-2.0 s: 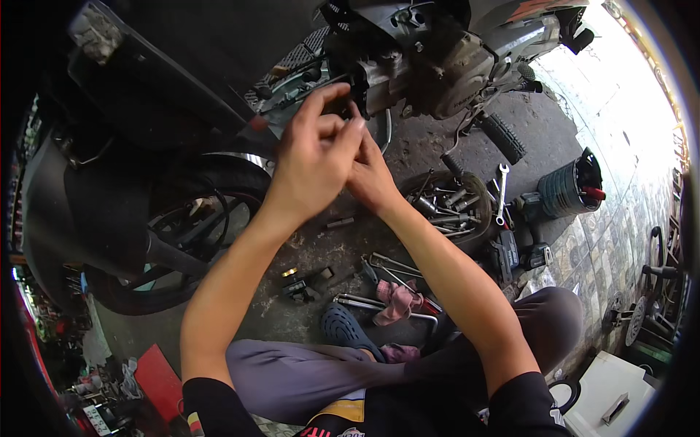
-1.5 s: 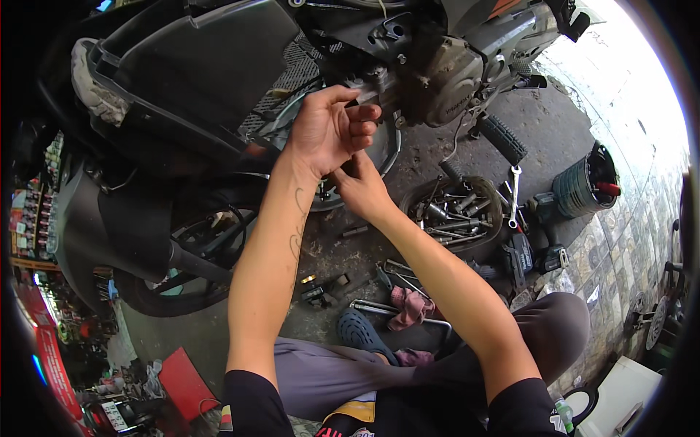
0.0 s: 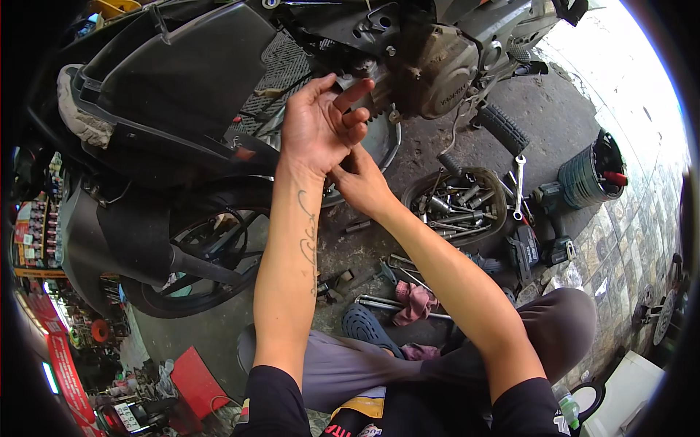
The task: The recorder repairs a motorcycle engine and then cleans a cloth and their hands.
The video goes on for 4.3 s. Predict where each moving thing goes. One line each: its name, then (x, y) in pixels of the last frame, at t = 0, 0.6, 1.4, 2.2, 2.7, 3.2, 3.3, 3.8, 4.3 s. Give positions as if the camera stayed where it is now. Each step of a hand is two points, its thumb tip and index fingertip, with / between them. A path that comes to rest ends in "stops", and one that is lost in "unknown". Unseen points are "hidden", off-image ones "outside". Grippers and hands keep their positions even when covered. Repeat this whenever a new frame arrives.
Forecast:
left hand: (328, 77)/(364, 84) (327, 69)/(366, 79) (336, 72)/(356, 83) (343, 85)/(364, 91) (355, 100)/(353, 102) (310, 154)/(305, 153) (309, 149)/(305, 148) (349, 227)/(352, 218) (348, 208)/(345, 199)
right hand: (325, 163)/(328, 138) (325, 157)/(327, 132) (335, 159)/(334, 132) (330, 158)/(333, 137) (336, 160)/(332, 142) (340, 161)/(346, 115) (346, 161)/(348, 117) (370, 231)/(366, 219) (434, 224)/(429, 208)

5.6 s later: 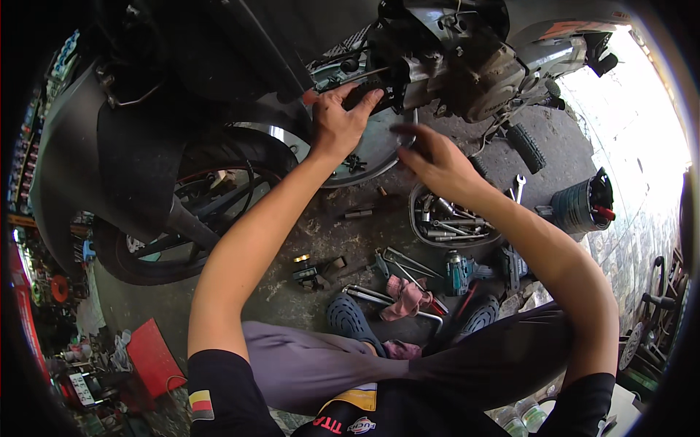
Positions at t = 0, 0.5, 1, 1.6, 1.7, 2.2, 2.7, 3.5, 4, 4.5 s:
dark round cam sprocket: (366, 97) (369, 99) (369, 103) (368, 102) (368, 102) (365, 101) (360, 98) (360, 98) (359, 91) (352, 94)
left hand: (384, 96)/(376, 93) (382, 87)/(378, 94) (381, 90)/(375, 95) (379, 88)/(375, 92) (379, 89)/(375, 94) (378, 86)/(374, 91) (369, 89)/(368, 92) (372, 90)/(369, 92) (368, 98)/(360, 84) (423, 237)/(418, 234)
right hand: (399, 164)/(392, 143) (375, 107)/(378, 98) (374, 106)/(379, 108) (379, 109)/(382, 108) (378, 108)/(381, 109) (378, 134)/(391, 109) (370, 179)/(372, 157) (367, 166)/(364, 152) (373, 218)/(369, 203) (468, 259)/(467, 249)

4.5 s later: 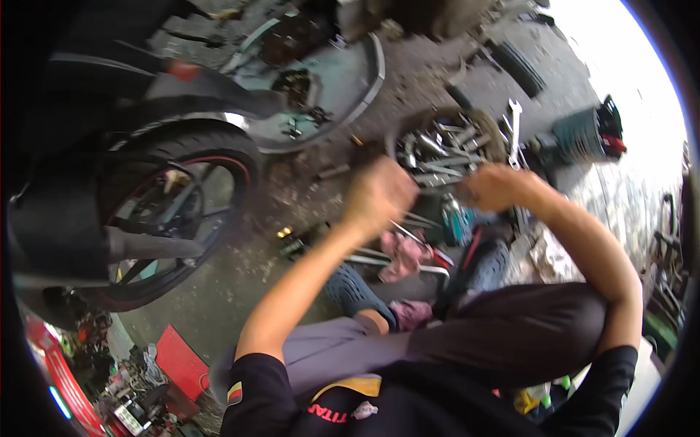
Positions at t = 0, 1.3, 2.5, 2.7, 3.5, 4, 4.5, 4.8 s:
pink cloth rag: (404, 255) (498, 225) hidden hidden hidden hidden hidden hidden
left hand: (409, 188)/(403, 185) (462, 279)/(458, 274) unknown
right hand: (467, 206)/(465, 193) (529, 172)/(515, 164) unknown

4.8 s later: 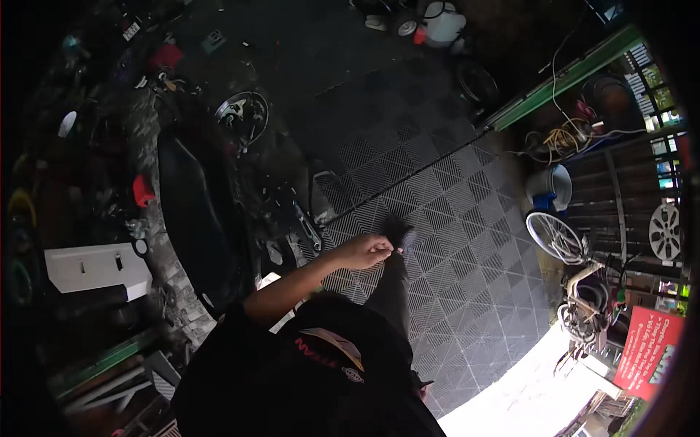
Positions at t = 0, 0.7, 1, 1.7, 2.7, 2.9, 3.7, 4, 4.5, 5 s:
pink cloth rag: (372, 340) (422, 72) (357, 65) (299, 85) (298, 113) stops
left hand: (390, 253)/(392, 250) (315, 223)/(319, 225) (296, 138)/(296, 145) (270, 129)/(272, 137) (250, 147)/(249, 154) (255, 151)/(254, 160) (260, 145)/(257, 153) (259, 139)/(255, 146) (258, 137)/(255, 143) (261, 135)/(258, 141)
right hand: (430, 386)/(437, 389) (424, 67)/(431, 73) (353, 61)/(360, 62) (299, 83)/(300, 78) (216, 134)/(218, 137) (228, 132)/(230, 133) (216, 156)/(214, 155) (208, 162)/(207, 160) (212, 177)/(211, 176) (210, 160)/(214, 162)

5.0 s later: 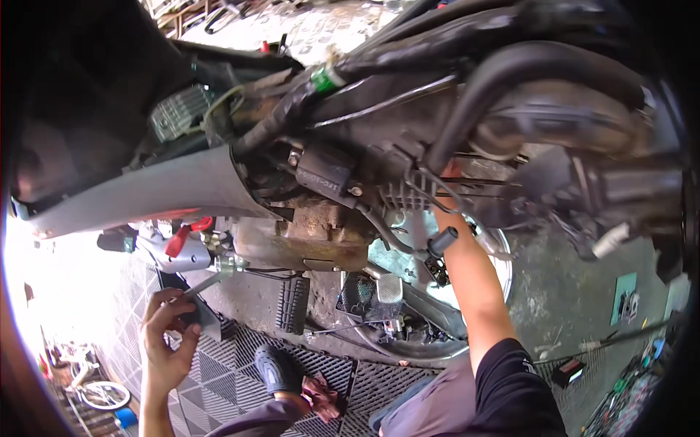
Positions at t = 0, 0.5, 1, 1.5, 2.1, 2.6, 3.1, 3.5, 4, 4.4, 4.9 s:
red-handled screwdriver: hidden (489, 287) (448, 355) (490, 267) (489, 228) (492, 212) (496, 201) stops
metal kick-start lever: (199, 288) (211, 274) (211, 274) (211, 274) (211, 274) (211, 274) (222, 270) (213, 258) (226, 260) (218, 260) (213, 256)
left hand: (195, 330)/(189, 309) (307, 372)/(320, 343) (473, 322)/(469, 341) (434, 314)/(440, 271) (417, 303)/(424, 265) (378, 324)/(385, 295) (213, 284)/(202, 265) (199, 275)/(192, 276) (211, 268)/(207, 274) (205, 270)/(201, 273) (198, 269)/(197, 269)
right hand: (447, 151)/(439, 158) (523, 334)/(514, 341) (438, 396)/(449, 371) (484, 290)/(478, 285) (486, 243)/(478, 240) (487, 220)/(473, 223) (497, 209)/(483, 219) (493, 209)/(479, 225) stops

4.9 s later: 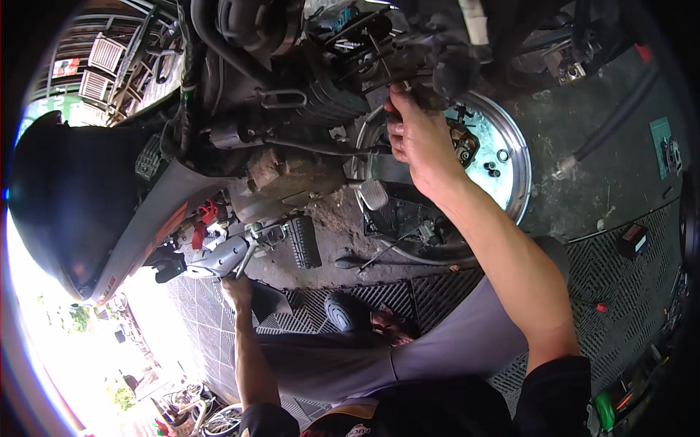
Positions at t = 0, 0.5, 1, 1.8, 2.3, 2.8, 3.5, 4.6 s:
red-handled screwdriver: (390, 80) (396, 82) (391, 81) (395, 80) (392, 82) (391, 83) (392, 94) (384, 83)
metal kick-start lever: (246, 259) (250, 257) (245, 260) (238, 259) (232, 265) (233, 266) (235, 266) (240, 260)
left hand: (238, 274)/(239, 276) (244, 266)/(244, 269) (239, 271)/(240, 276) (228, 273)/(229, 281) (222, 276)/(221, 292) (225, 278)/(219, 287) (231, 277)/(226, 286) (231, 274)/(229, 277)
right hand: (392, 86)/(390, 109) (403, 82)/(401, 101) (393, 86)/(392, 108) (391, 86)/(387, 100) (391, 86)/(386, 107) (392, 88)/(389, 110) (393, 103)/(389, 126) (384, 88)/(384, 111)

